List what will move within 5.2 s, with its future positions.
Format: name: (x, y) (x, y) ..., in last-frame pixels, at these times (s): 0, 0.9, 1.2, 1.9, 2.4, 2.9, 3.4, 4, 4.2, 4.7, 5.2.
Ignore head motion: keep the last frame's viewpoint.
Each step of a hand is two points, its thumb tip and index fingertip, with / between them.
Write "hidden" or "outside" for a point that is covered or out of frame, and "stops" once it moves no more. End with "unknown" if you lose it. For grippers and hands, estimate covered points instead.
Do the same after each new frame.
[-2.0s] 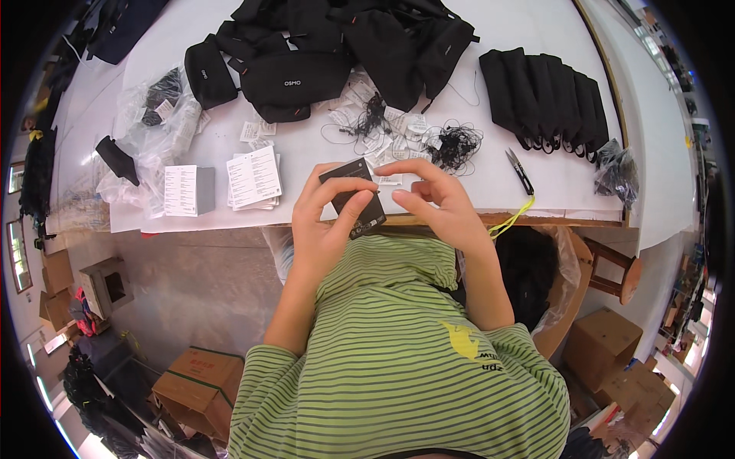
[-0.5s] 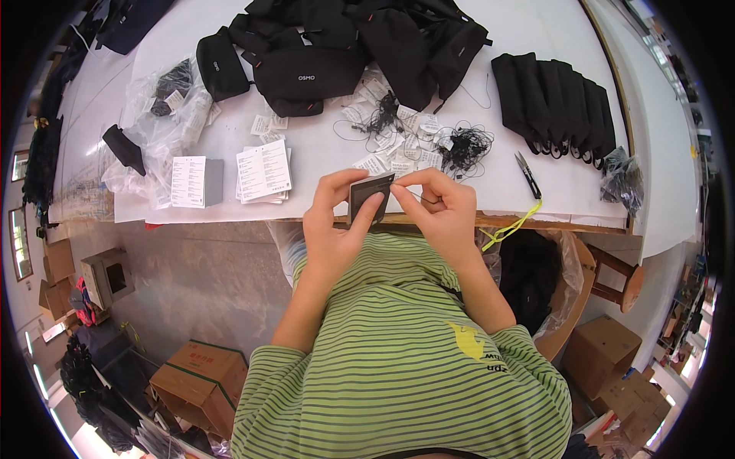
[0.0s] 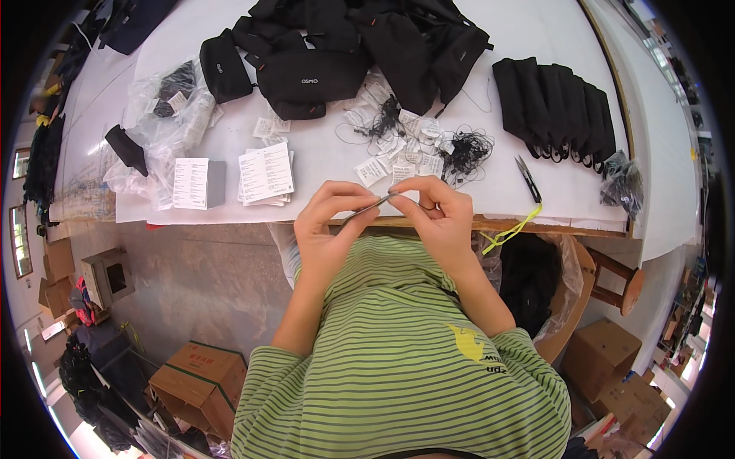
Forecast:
black folded hang tag with string: (367, 208) (397, 179) (397, 187) (395, 202) (367, 212) (371, 207) (365, 213) (364, 216) (365, 216) (374, 209) (384, 217)
black zippered pouch: (403, 63) (403, 63) (403, 63) (382, 65) (356, 141) (360, 147) (354, 149) (350, 151) (347, 152) stops
left hand: (368, 211)/(370, 199) (371, 82)/(369, 73) (344, 38)/(339, 25) (318, 48)/(306, 41) (352, 199)/(351, 183) (361, 206)/(363, 194) (337, 194)/(336, 193) (345, 198)/(346, 194) (338, 194)/(340, 191) (329, 187)/(332, 188) (341, 193)/(342, 196)
right hand: (394, 202)/(398, 190) (401, 193)/(404, 193) (408, 210)/(412, 209) (403, 212)/(403, 211) (377, 211)/(378, 208) (378, 213)/(378, 203) (399, 200)/(397, 189) (360, 217)/(359, 202) (357, 217)/(354, 201) (373, 190)/(366, 184) (379, 186)/(371, 180)

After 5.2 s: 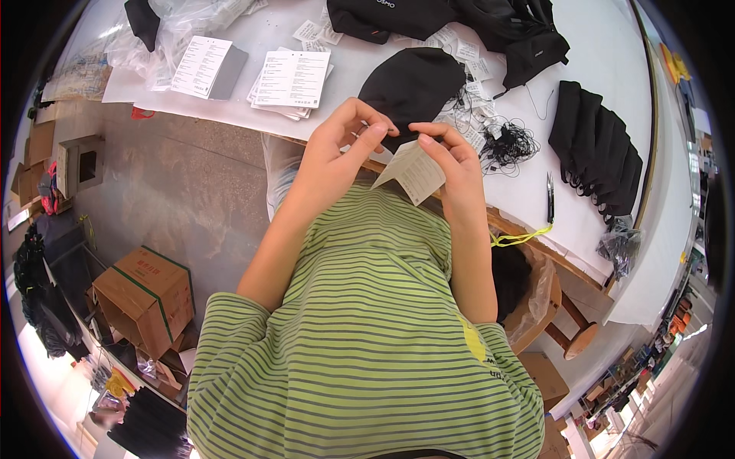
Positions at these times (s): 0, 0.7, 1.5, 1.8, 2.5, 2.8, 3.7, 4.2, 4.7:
black folded hang tag with string: (413, 172) (444, 217) (466, 220) (451, 215) (406, 207) (408, 198) (435, 203) (462, 197) (476, 176)
black zippered pouch: (412, 91) (417, 91) (426, 95) (424, 97) (412, 120) (412, 116) (414, 110) (426, 122) (401, 114)
left hand: (382, 127)/(379, 131) (384, 118)/(390, 118) (402, 127)/(407, 128) (390, 121)/(394, 120) (399, 156)/(397, 150) (415, 168)/(411, 166) (428, 174)/(422, 166) (422, 121)/(458, 132) (377, 121)/(392, 103)
right hand: (422, 137)/(414, 128) (459, 162)/(446, 123) (487, 165)/(484, 116) (479, 167)/(469, 127) (418, 202)/(417, 192) (430, 182)/(427, 182) (441, 181)/(442, 181) (505, 175)/(499, 173) (501, 167)/(498, 166)

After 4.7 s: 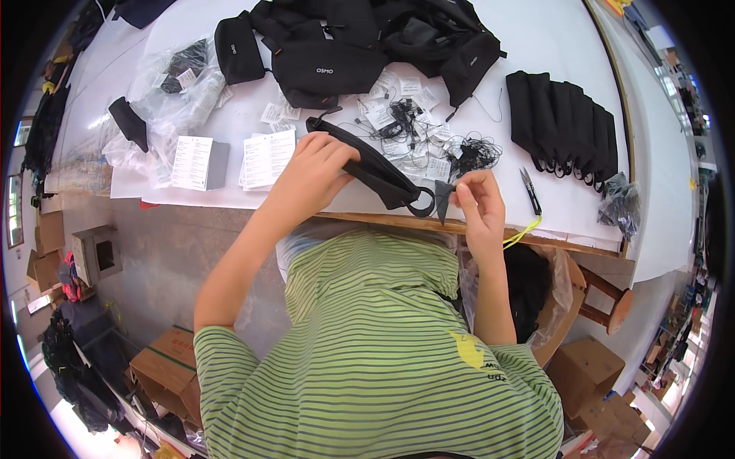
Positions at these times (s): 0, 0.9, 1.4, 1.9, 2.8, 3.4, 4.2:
black folded hang tag with string: (443, 200) (438, 202) (535, 176) (513, 151) (517, 150) (448, 173) hidden
black zippered pouch: (367, 164) (365, 166) (369, 143) (389, 234) (388, 212) (396, 189) (399, 182)
left hand: (347, 178)/(353, 160) (361, 189)/(371, 159) (369, 171)/(376, 157) (394, 264)/(396, 249) (367, 244)/(378, 223) (387, 218)/(392, 196) (395, 190)/(399, 182)
right hand: (462, 183)/(461, 183) (434, 209)/(444, 188) (543, 181)/(527, 187) (525, 150)/(497, 164) (524, 148)/(516, 141) (453, 174)/(452, 166) (432, 209)/(444, 201)

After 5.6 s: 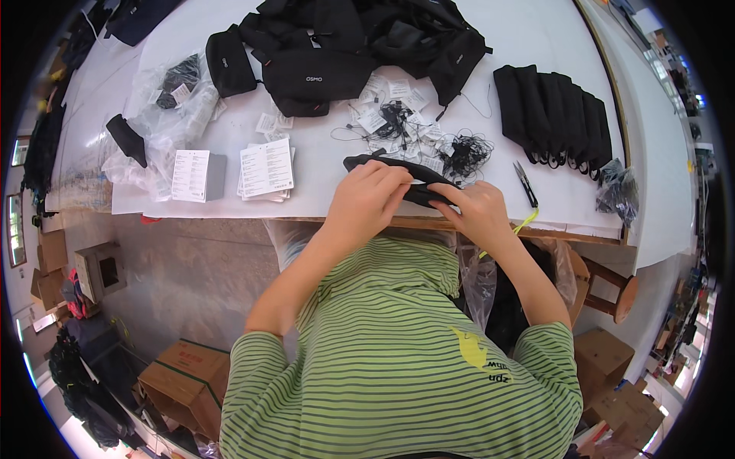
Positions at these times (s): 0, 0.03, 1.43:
black zippered pouch: (402, 180) (402, 179) (390, 152)
left hand: (407, 191)/(407, 181) (407, 192)/(406, 181) (377, 173)/(338, 143)
right hand: (437, 204)/(436, 186) (436, 204)/(435, 187) (425, 189)/(436, 181)

